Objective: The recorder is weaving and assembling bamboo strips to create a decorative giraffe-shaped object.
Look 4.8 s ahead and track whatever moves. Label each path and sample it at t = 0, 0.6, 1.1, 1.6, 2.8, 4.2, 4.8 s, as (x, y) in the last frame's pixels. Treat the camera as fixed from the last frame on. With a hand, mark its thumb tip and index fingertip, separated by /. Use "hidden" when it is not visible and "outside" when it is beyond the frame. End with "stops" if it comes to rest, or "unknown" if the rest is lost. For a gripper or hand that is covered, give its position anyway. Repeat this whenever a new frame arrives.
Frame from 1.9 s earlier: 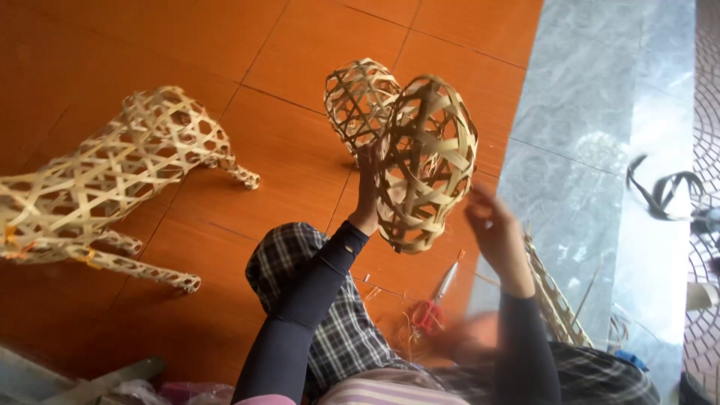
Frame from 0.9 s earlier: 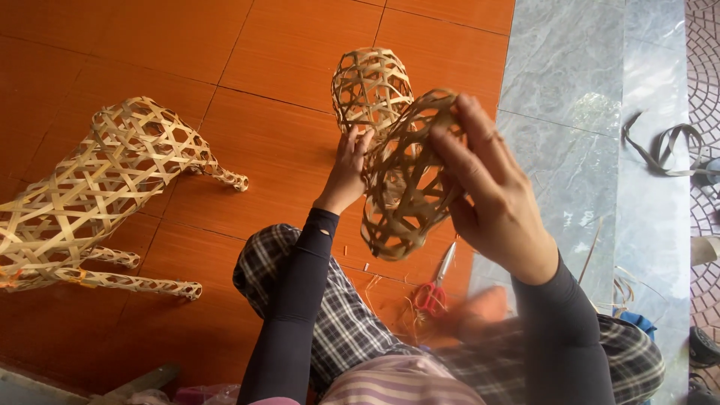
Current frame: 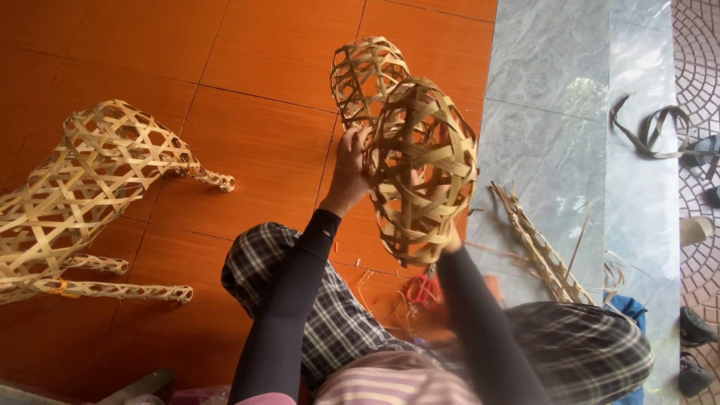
small woven bamboo giraffe body: (399, 141) (389, 158) (382, 145) (398, 162) (370, 103) (450, 124) (455, 131)
left hand: (391, 167)/(371, 129) (376, 165)/(378, 129) (374, 167)/(366, 130) (374, 186)/(385, 141) (341, 160)/(310, 119) (358, 191)/(322, 126) (405, 193)/(394, 176)
right hand: (443, 178)/(417, 164) (387, 191)/(394, 160) (444, 192)/(453, 129) (415, 200)/(372, 177) (488, 170)/(511, 148) (487, 196)/(517, 176) (463, 199)/(465, 192)

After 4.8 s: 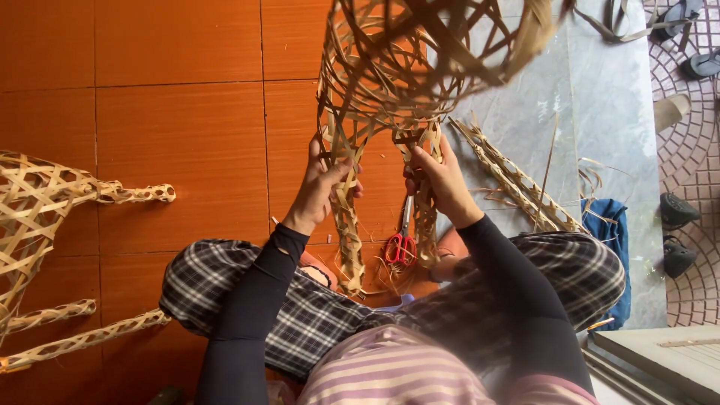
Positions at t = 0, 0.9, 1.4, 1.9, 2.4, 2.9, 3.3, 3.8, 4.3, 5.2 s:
small woven bamboo giraffe body: (388, 73) (381, 52) (339, 107) (339, 135) (335, 145) (338, 158) (334, 157) (306, 94) (237, 64) (206, 127)
woven bamboo leg tube: (512, 189) (512, 189) (512, 189) (512, 189) (512, 189) (512, 189) (512, 189) (528, 186) (498, 128) (315, 373)
left hand: (348, 161)/(336, 143) (339, 162)/(347, 165) (297, 174)/(286, 119) (314, 190)/(284, 153) (322, 175)/(310, 163) (321, 170)/(307, 149) (313, 176)/(300, 150) (298, 157)/(276, 130) (239, 137)/(234, 122) (208, 201)/(202, 181)
right hand: (416, 149)/(418, 140) (421, 152)/(426, 132) (418, 134)/(428, 120) (427, 112)/(446, 91) (424, 123)/(439, 99) (414, 150)/(425, 146) (426, 149)/(430, 148) (473, 143)/(486, 128) (466, 98)/(478, 83) outside

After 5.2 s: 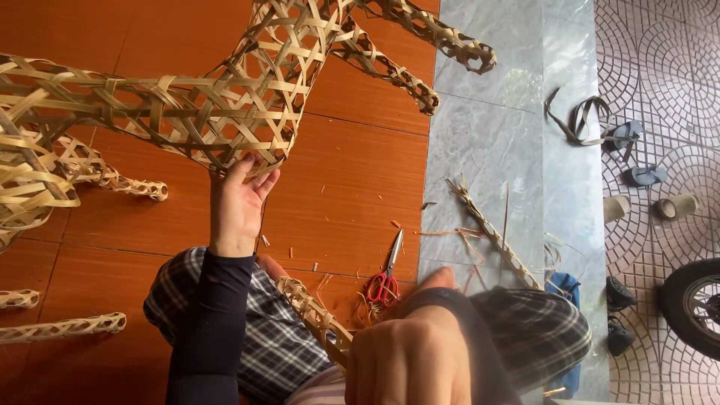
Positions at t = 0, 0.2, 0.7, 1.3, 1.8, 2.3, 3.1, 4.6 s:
small woven bamboo giraffe body: (264, 96) (270, 97) (277, 99) (315, 107) (319, 120) (326, 124) (327, 128) (334, 127)
woven bamboo leg tube: (326, 328) (322, 326) (392, 224) (417, 239) (420, 234) (384, 230) (409, 220) (374, 216)
left hand: (248, 160)/(243, 143) (252, 160)/(246, 145) (263, 156)/(244, 138) (301, 174)/(265, 149) (323, 180)/(288, 160) (326, 188)/(288, 168) (324, 186)/(298, 172) (320, 180)/(298, 164)
right hand: outside/(436, 372) outside/(435, 371) (390, 209)/(397, 186) (351, 192)/(346, 165) (344, 179)/(353, 174) (351, 186)/(355, 187) (357, 190)/(367, 186) (359, 182)/(359, 184)

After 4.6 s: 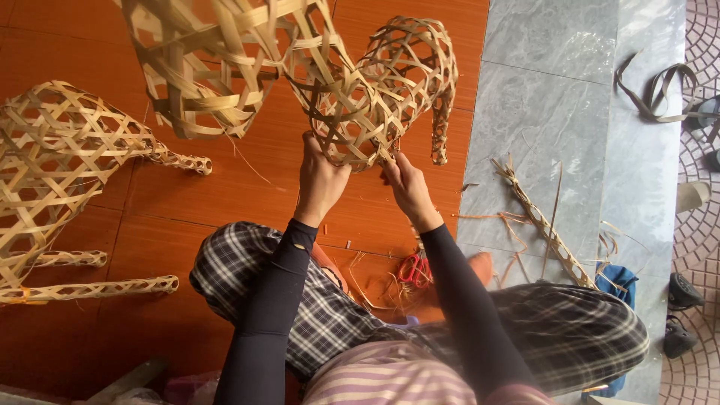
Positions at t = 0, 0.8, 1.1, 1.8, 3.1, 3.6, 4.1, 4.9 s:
small woven bamboo giraffe body: (366, 101) (363, 97) (363, 112) (364, 82) (369, 104) (368, 102) (359, 108) (352, 116)
woven bamboo leg tube: (403, 197) (400, 209) (385, 178) (417, 178) (385, 176) (398, 157) (389, 186) (378, 185)
left hand: (348, 157)/(326, 139) (367, 154)/(331, 137) (372, 156)/(335, 132) (360, 141)/(331, 121) (368, 145)/(333, 121) (359, 146)/(334, 130) (367, 143)/(331, 122) (356, 141)/(324, 128)
right hand: (389, 161)/(388, 163) (374, 179)/(389, 158) (372, 157)/(372, 139) (382, 149)/(398, 138) (389, 149)/(379, 139) (385, 149)/(386, 150) (385, 149)/(376, 136) (378, 158)/(378, 141)

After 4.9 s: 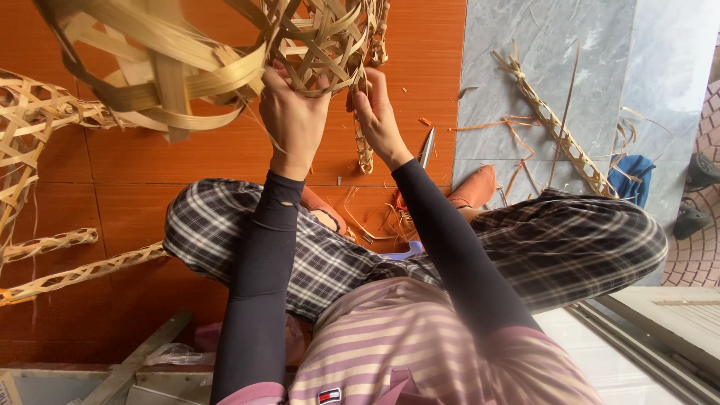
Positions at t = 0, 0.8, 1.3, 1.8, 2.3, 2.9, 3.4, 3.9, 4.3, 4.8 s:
small woven bamboo giraffe body: (315, 39) (369, 56) (369, 57) (371, 72) (404, 91) (400, 86) (412, 79) (410, 76) (417, 93) (420, 97)
woven bamboo leg tube: (362, 124) (369, 143) (383, 171) (396, 179) (415, 185) (416, 183) (412, 177) (408, 173) (413, 183) (418, 190)
left hand: (325, 73)/(282, 61) (331, 104)/(320, 105) (340, 103)/(331, 107) (345, 106)/(340, 120) (384, 118)/(376, 126) (393, 125)/(391, 128) (366, 128)/(368, 118) (366, 143)/(368, 119) (373, 127)/(370, 113) (376, 129)/(375, 114)
right hand: (357, 90)/(355, 68) (369, 167)/(377, 139) (425, 150)/(425, 135) (460, 162)/(462, 161) (408, 135)/(409, 131) (396, 130)/(398, 128) (409, 111)/(415, 111) (389, 117)/(383, 113) (393, 129)/(384, 126) (396, 137)/(385, 129)

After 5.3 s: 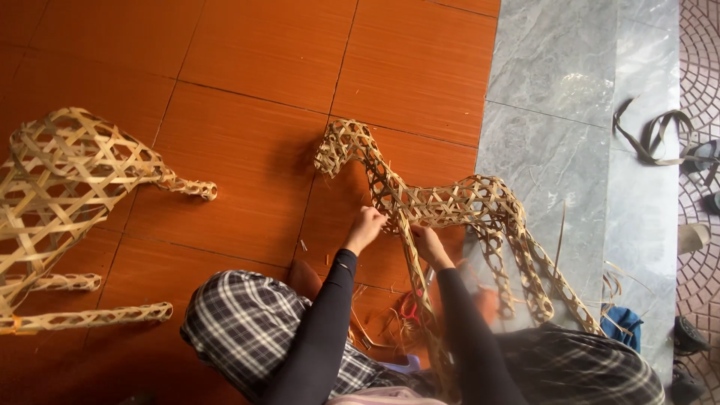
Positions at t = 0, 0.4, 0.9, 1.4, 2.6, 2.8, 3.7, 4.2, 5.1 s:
small woven bamboo giraffe body: (428, 205) (431, 207) (433, 209) (435, 208) (431, 213) (432, 208) (439, 202) (443, 198) (439, 193)
woven bamboo leg tube: (416, 279) (413, 292) (413, 302) (413, 303) (413, 305) (413, 303) (419, 293) stops
left hand: (385, 217)/(380, 223) (408, 223)/(406, 225) (404, 227)/(406, 225) (403, 229)/(401, 225) (400, 216)/(400, 225) (399, 214)/(397, 219) (407, 216)/(405, 215) (403, 214)/(411, 208) (399, 218)/(398, 213)
right hand: (406, 233)/(405, 231) (410, 236)/(410, 236) (411, 224)/(407, 218) (406, 232)/(408, 230) (401, 226)/(399, 225) (400, 228)/(405, 222) (430, 218)/(435, 202) (407, 217)/(410, 202) (406, 214)/(404, 217)

